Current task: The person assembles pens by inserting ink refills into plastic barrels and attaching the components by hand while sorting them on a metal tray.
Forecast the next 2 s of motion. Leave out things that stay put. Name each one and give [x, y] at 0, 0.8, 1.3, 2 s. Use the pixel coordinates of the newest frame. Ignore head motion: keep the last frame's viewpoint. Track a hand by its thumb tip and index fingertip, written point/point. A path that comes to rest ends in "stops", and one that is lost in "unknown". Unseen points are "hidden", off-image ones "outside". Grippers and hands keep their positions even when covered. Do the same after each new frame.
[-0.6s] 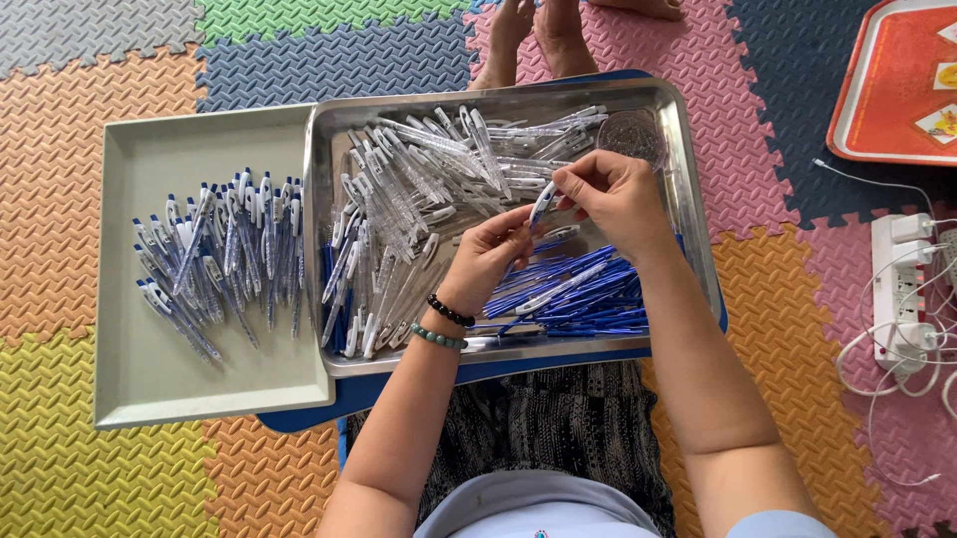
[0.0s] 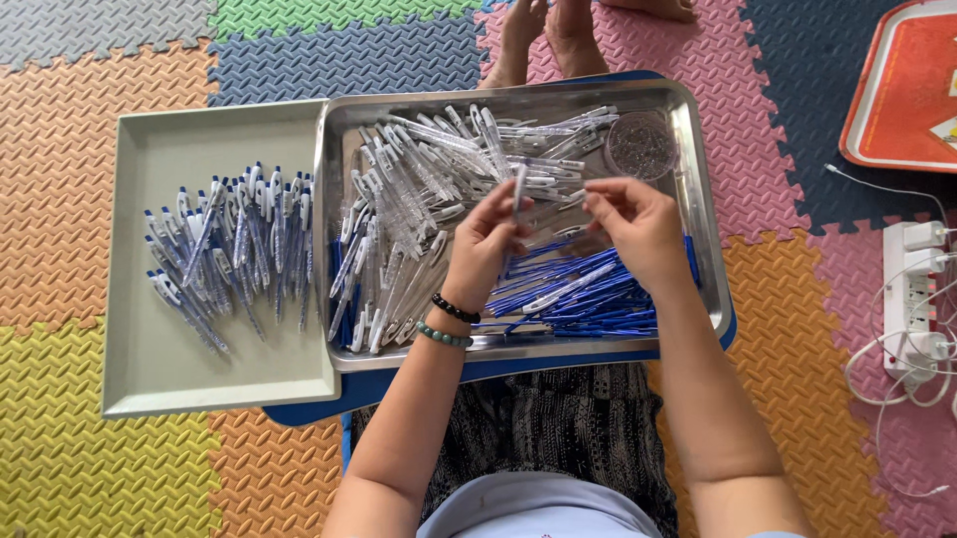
assembled pen with white clip and blue button: [519, 190] [370, 227] hidden hidden
clear pen barrel with white clip: hidden hidden [438, 240] [520, 203]
left hand: [515, 223]/[513, 179] [382, 214]/[386, 197] [502, 258]/[488, 250] [481, 187]/[454, 163]
right hand: [582, 198]/[584, 188] [607, 209]/[606, 206] [682, 172]/[683, 167] [607, 233]/[610, 229]

